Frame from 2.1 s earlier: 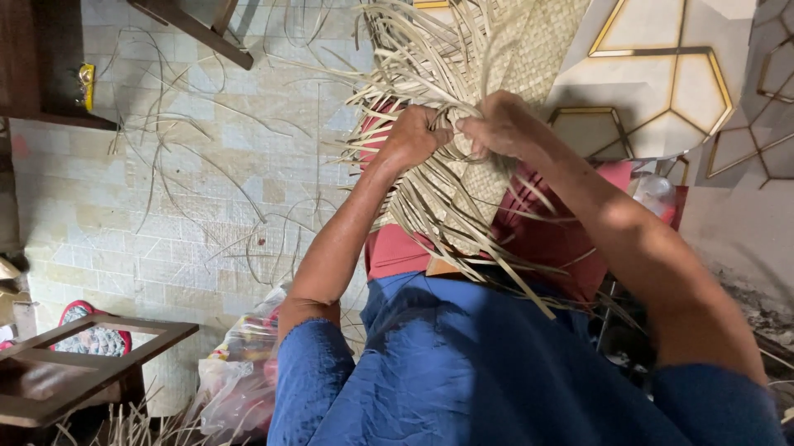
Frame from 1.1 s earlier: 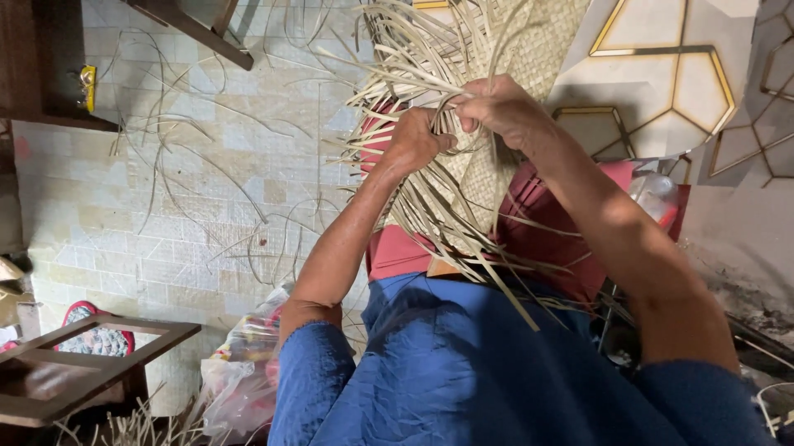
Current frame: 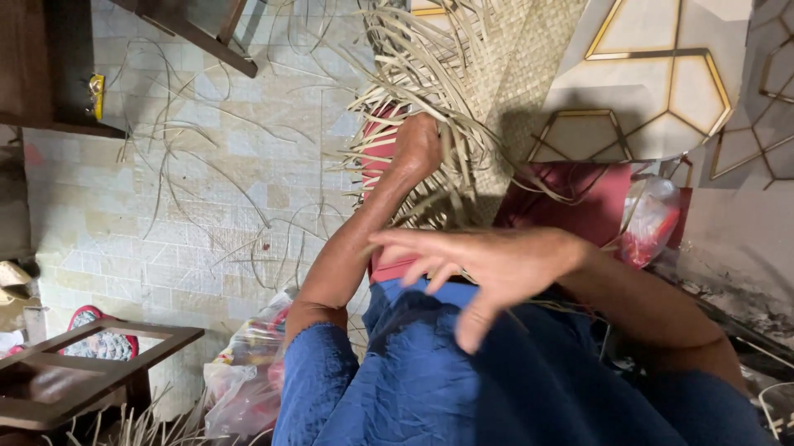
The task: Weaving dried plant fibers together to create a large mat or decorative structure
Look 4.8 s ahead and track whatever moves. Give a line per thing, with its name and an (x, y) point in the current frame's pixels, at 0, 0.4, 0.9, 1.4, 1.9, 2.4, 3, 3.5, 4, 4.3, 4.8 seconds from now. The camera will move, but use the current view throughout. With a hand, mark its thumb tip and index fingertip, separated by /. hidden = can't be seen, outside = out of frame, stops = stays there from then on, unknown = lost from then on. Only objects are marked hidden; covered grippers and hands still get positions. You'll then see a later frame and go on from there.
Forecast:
left hand: (445, 129)/(442, 145) (449, 134)/(447, 141) (416, 71)/(425, 79) (315, 35)/(316, 61) (420, 158)/(421, 154) (364, 187)/(362, 190) (425, 152)/(414, 157) (458, 141)/(454, 123) (244, 118)/(225, 103) (380, 115)/(378, 103) (437, 141)/(417, 142)
right hand: (452, 333)/(382, 225) (449, 180)/(429, 167) (486, 192)/(480, 186) (565, 179)/(561, 192) (521, 139)/(527, 115) (480, 121)/(471, 111) (458, 125)/(458, 130) (463, 126)/(465, 116) (461, 131)/(456, 116) (478, 110)/(471, 91) (480, 109)/(473, 93)

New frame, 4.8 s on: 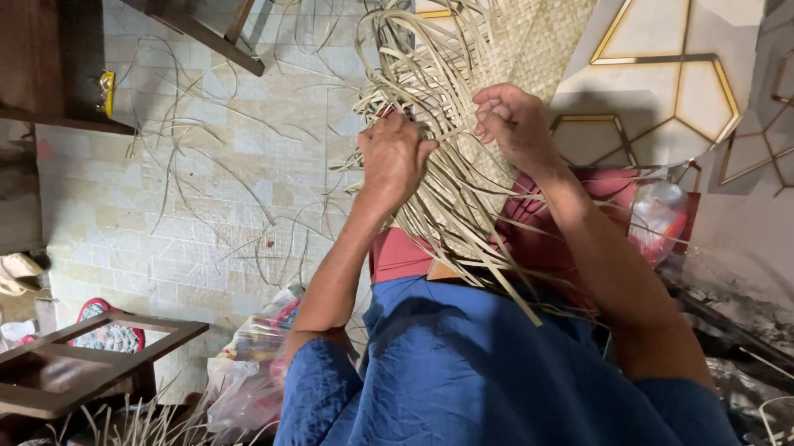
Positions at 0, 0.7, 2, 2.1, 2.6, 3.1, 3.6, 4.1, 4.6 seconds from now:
left hand: (439, 146)/(419, 146) (422, 155)/(426, 155) (430, 154)/(427, 153) (431, 156)/(425, 156) (429, 150)/(423, 162) (434, 150)/(420, 161) (434, 153)/(416, 158) (434, 145)/(422, 160) (441, 145)/(422, 157)
right hand: (483, 115)/(476, 99) (431, 137)/(425, 138) (443, 146)/(445, 153) (440, 130)/(431, 130) (435, 150)/(442, 147) (446, 162)/(464, 164) (444, 116)/(435, 117) (438, 168)/(451, 169) (449, 160)/(464, 162)

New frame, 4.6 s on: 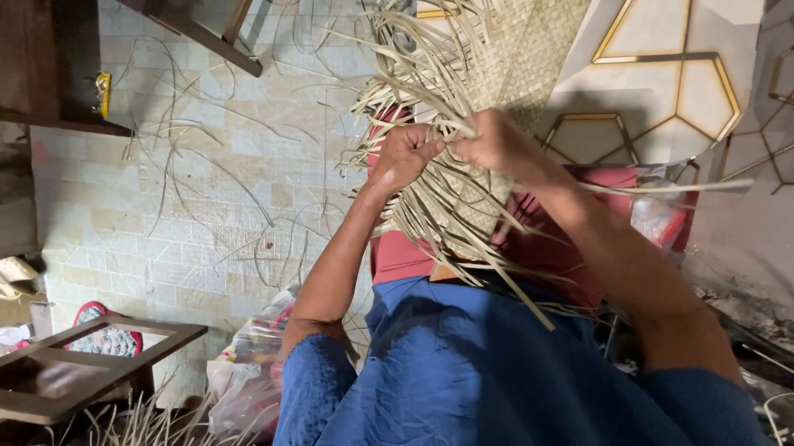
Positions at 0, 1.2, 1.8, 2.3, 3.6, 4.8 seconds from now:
left hand: (443, 145)/(424, 158) (444, 142)/(442, 147) (449, 141)/(441, 146) (451, 144)/(429, 147) (459, 140)/(446, 140) (456, 132)/(448, 138)
right hand: (452, 160)/(467, 162) (453, 121)/(473, 123) (459, 153)/(473, 162) (457, 131)/(462, 129) (461, 118)/(462, 121) (476, 117)/(506, 115)

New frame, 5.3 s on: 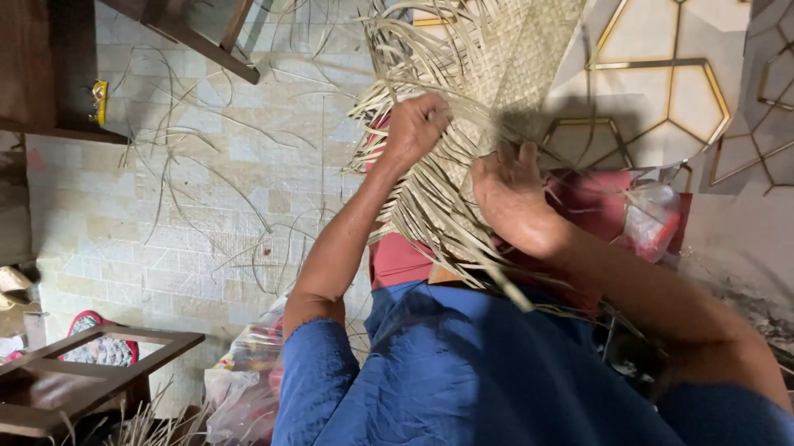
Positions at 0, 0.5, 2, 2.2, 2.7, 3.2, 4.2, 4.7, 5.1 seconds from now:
left hand: (445, 113)/(449, 112) (352, 33)/(352, 44) (398, 129)/(401, 119) (221, 134)/(189, 155) (459, 137)/(445, 133) (418, 151)/(416, 153) (416, 148)/(419, 148) (419, 151)/(424, 153) (430, 151)/(430, 155)
right hand: (489, 185)/(489, 175) (558, 182)/(558, 192) (466, 139)/(457, 121) (481, 125)/(471, 110) (480, 118)/(472, 98) (481, 118)/(472, 100) (474, 120)/(466, 105) (415, 129)/(423, 125) (427, 168)/(438, 168)

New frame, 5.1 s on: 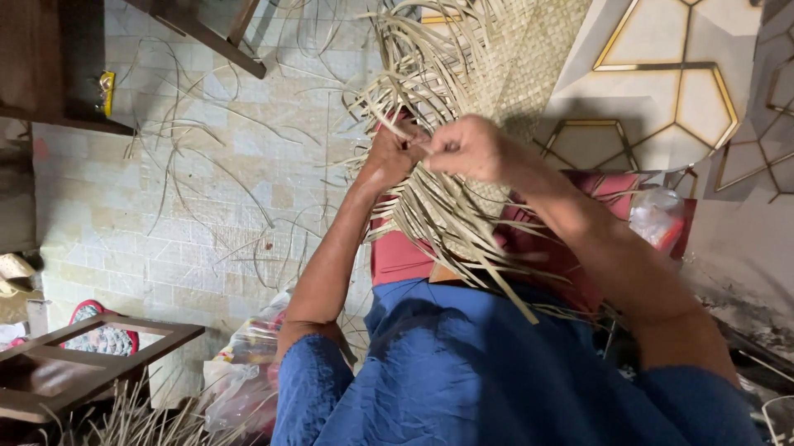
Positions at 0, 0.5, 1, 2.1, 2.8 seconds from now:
left hand: (434, 149)/(435, 153) (433, 148)/(430, 149) (432, 149)/(417, 154) (436, 143)/(433, 148) (436, 147)/(425, 155)
right hand: (431, 166)/(442, 166) (448, 157)/(452, 164) (432, 126)/(428, 124) (449, 156)/(461, 160) (438, 128)/(446, 129)

